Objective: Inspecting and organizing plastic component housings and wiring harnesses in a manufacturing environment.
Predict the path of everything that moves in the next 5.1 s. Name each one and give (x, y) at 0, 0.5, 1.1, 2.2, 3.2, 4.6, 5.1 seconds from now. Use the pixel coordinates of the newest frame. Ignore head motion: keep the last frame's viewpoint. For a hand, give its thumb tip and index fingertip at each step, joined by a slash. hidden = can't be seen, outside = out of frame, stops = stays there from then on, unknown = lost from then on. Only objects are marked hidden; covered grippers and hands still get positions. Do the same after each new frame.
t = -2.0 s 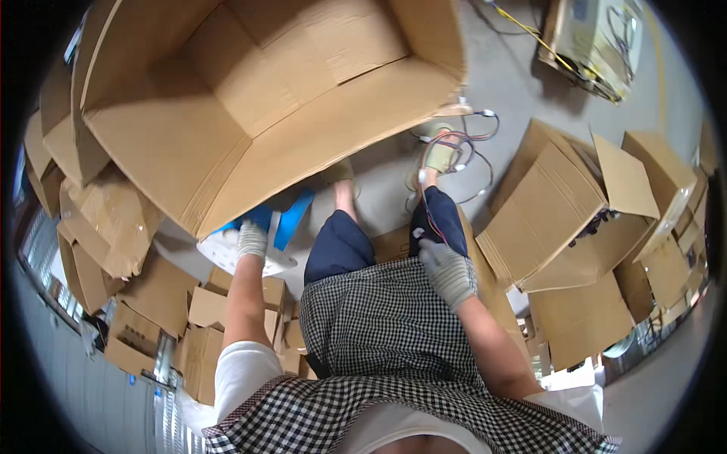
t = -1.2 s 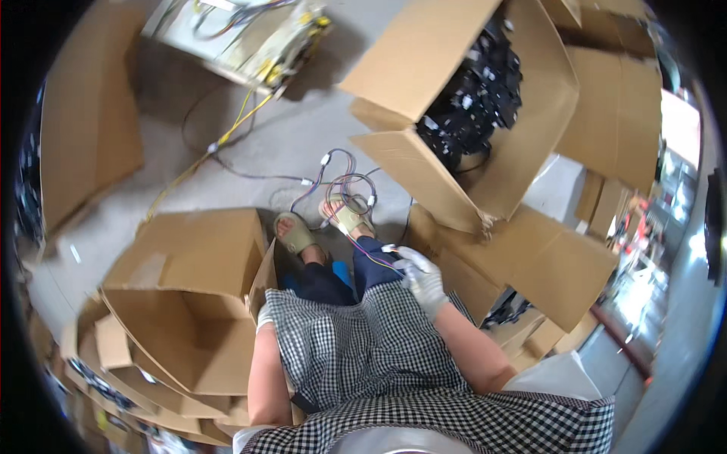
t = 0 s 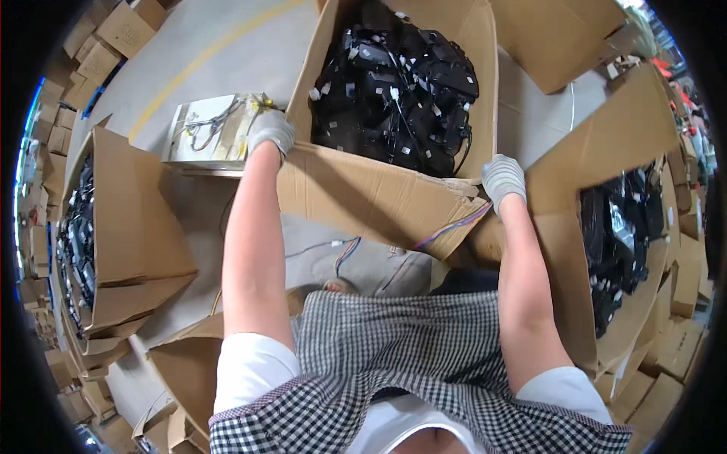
multicolored test cable with white plug: (457, 225) (477, 281) (475, 272) (488, 278) (421, 299) hidden (416, 367)
large cardboard box of black display units: (392, 113) (386, 146) (384, 147) (381, 144) (365, 126) (387, 148) (360, 152)
left hand: (286, 124)/(278, 122) (279, 236)/(270, 237) (267, 194)/(260, 176) (275, 230)/(269, 241) (283, 272)/(285, 271) (288, 268)/(284, 273) (287, 261)/(280, 256)
right hand: (488, 164)/(493, 170) (491, 223)/(494, 220) (492, 169)/(498, 176) (500, 215)/(505, 214) (473, 258)/(478, 264) (467, 259)/(464, 256) (430, 377)/(422, 346)

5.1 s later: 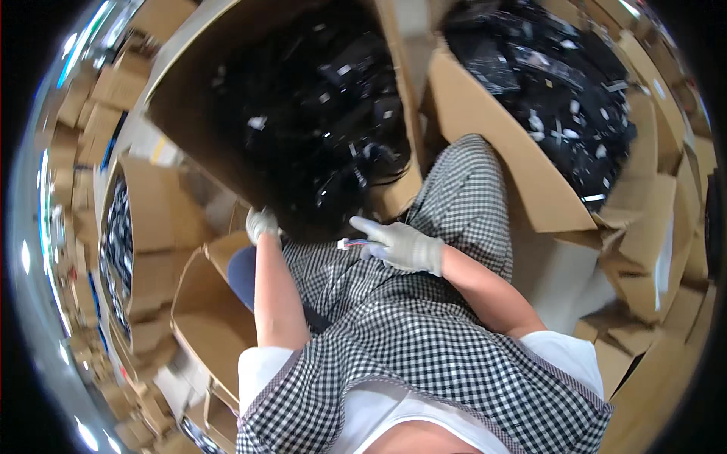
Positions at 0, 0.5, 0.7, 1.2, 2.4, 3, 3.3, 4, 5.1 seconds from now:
multicolored test cable with white plug: (354, 243) (360, 264) (360, 266) (361, 265) (352, 199) (355, 187) (373, 192) (351, 220) (362, 275)
large cardboard box of black display units: (301, 113) (302, 124) (300, 123) (298, 121) (274, 141) stops
black display unit with white connector: hidden hidden hidden hidden (306, 187) (315, 210) (322, 205) (304, 200) (324, 244)
left hand: (267, 206)/(264, 208) (268, 207)/(265, 209) (268, 209)/(265, 210) (280, 201)/(257, 212) (315, 216)/(311, 202) (355, 210)/(339, 177) (360, 205)/(360, 202) (310, 236)/(307, 222) (355, 287)/(356, 279)
right hand: (369, 250)/(357, 224) (369, 272)/(363, 266) (368, 266)/(370, 266) (369, 263)/(378, 267) (359, 200)/(358, 204) (364, 195)/(357, 197) (386, 200)/(376, 202) (354, 219)/(355, 231) (362, 275)/(371, 273)

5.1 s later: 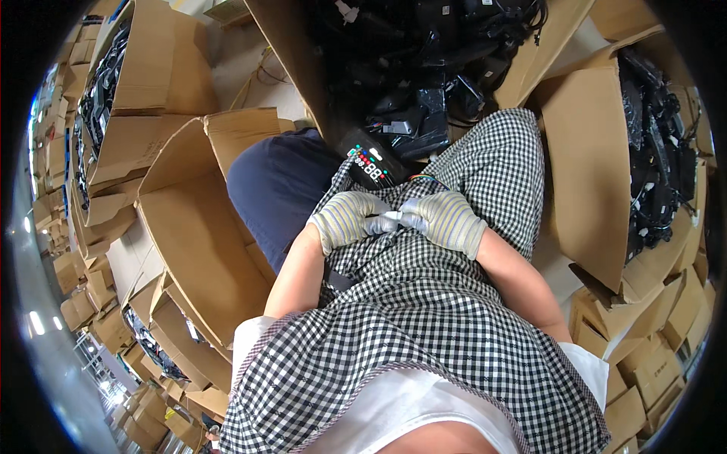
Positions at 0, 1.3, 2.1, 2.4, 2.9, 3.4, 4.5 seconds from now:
multicolored test cable with white plug: (402, 217) (402, 168) (424, 141) (425, 157) (425, 172) (427, 188) (430, 120)
black display unit with white connector: (373, 162) (396, 132) hidden hidden hidden hidden hidden
black display unit with white connector: hidden (415, 115) (400, 115) (408, 121) (407, 121) (409, 118) (381, 111)
left hand: (394, 230)/(393, 218) (357, 121)/(370, 109) (400, 162)/(409, 148) (407, 185)/(407, 169) (396, 173)/(403, 157) (400, 189)/(410, 174) (388, 139)/(395, 141)
right hand: (405, 218)/(410, 217) (405, 165)/(405, 163) (429, 139)/(424, 156) (429, 161)/(433, 162) (440, 169)/(426, 191) (437, 181)/(429, 202) (366, 70)/(374, 72)

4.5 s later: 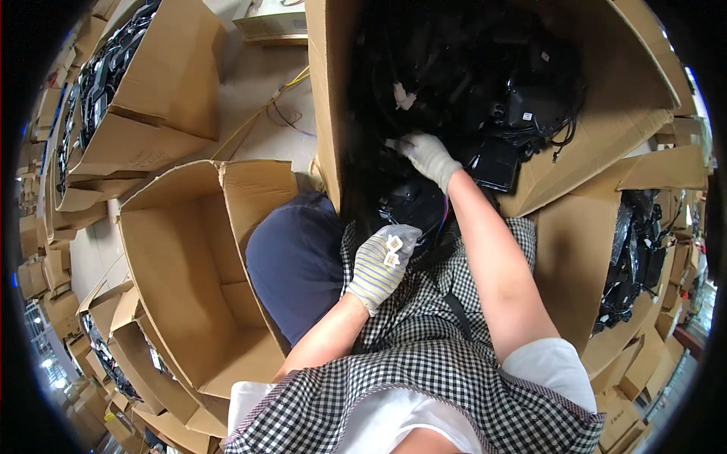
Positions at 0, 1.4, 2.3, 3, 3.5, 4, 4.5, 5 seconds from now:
multicolored test cable with white plug: (441, 210) (457, 257) (452, 180) (439, 275) (454, 272) (431, 274) (509, 169) (473, 209)
black display unit with white connector: hidden (413, 214) (393, 195) (390, 204) (395, 214) (400, 213) (394, 206) hidden
black display unit with white connector: hidden hidden hidden (465, 166) (456, 183) (452, 187) (450, 183) hidden
left hand: (412, 236)/(415, 235) (426, 258)/(428, 244) (419, 261)/(421, 254) (437, 279)/(450, 243) (429, 257)/(424, 254) (428, 265)/(421, 254) (414, 247)/(425, 235) (398, 217)/(397, 194)
right hand: (392, 147)/(397, 147) (466, 263)/(451, 266) (437, 122)/(430, 127) (446, 276)/(435, 282) (461, 276)/(447, 282) (430, 275)/(430, 282) (560, 122)/(560, 122) (424, 242)/(420, 238)

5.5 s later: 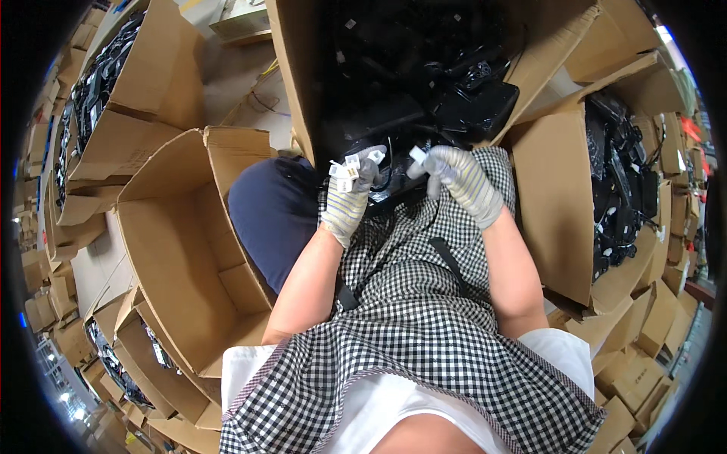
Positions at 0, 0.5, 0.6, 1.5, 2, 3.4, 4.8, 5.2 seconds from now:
multicolored test cable with white plug: (419, 157) (422, 191) (422, 188) (414, 106) (483, 122) (398, 151) (436, 111) (432, 103)
black display unit with white connector: hidden hidden hidden (468, 91) (389, 116) (412, 119) (395, 125) hidden
left hand: (372, 159)/(378, 151) (393, 194)/(402, 185) (395, 192)/(401, 181) (384, 179)/(393, 170) (376, 164)/(380, 157) (409, 208)/(417, 203) (391, 204)/(395, 198) (402, 208)/(413, 200)
right hand: (425, 165)/(419, 175) (417, 196)/(422, 194) (420, 186)/(423, 191) (413, 110)/(410, 110) (488, 87)/(476, 89) (393, 138)/(385, 149) (441, 117)/(434, 123) (414, 21)/(411, 25)

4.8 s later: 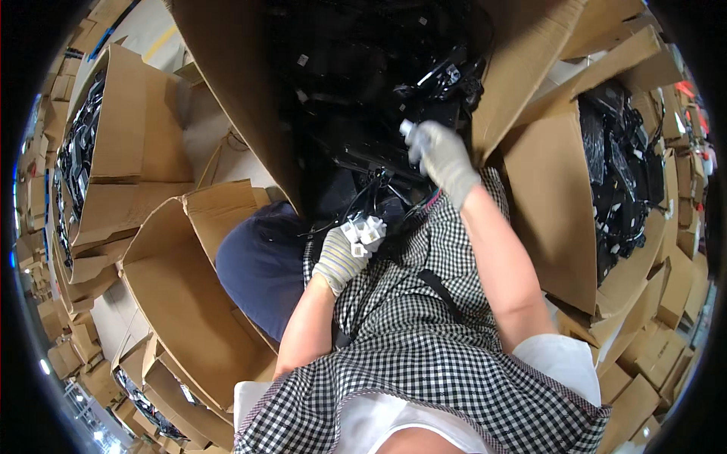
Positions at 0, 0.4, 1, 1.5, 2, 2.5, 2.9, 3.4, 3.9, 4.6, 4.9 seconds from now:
multicolored test cable with white plug: (410, 133) (407, 122) (462, 125) (430, 163) (392, 207) (398, 242) (432, 153) (394, 101) (363, 185) (382, 167) (374, 179)
black display unit with white connector: hidden hidden (424, 78) (398, 171) (401, 176) (402, 186) (396, 176) (389, 180) hidden hidden hidden
black display unit with white connector: hidden hidden hidden hidden hidden hidden hidden hidden (351, 153) (373, 133) (380, 124)
left hand: (377, 240)/(380, 233) (388, 242)/(399, 232) (382, 231)/(393, 223) (319, 200)/(329, 184) (340, 204)/(351, 193) (380, 241)/(386, 228) (369, 222)/(373, 214) (366, 215)/(370, 209) (326, 206)/(323, 200) (303, 197)/(317, 187) (313, 203)/(326, 190)
right hand: (417, 139)/(409, 147) (371, 35)/(370, 38) (466, 49)/(459, 52) (377, 235)/(370, 227) (395, 216)/(395, 230) (400, 248)/(404, 250) (427, 100)/(414, 109) (399, 31)/(387, 38) (362, 203)/(361, 195) (383, 167)/(392, 161) (381, 171)/(388, 165)

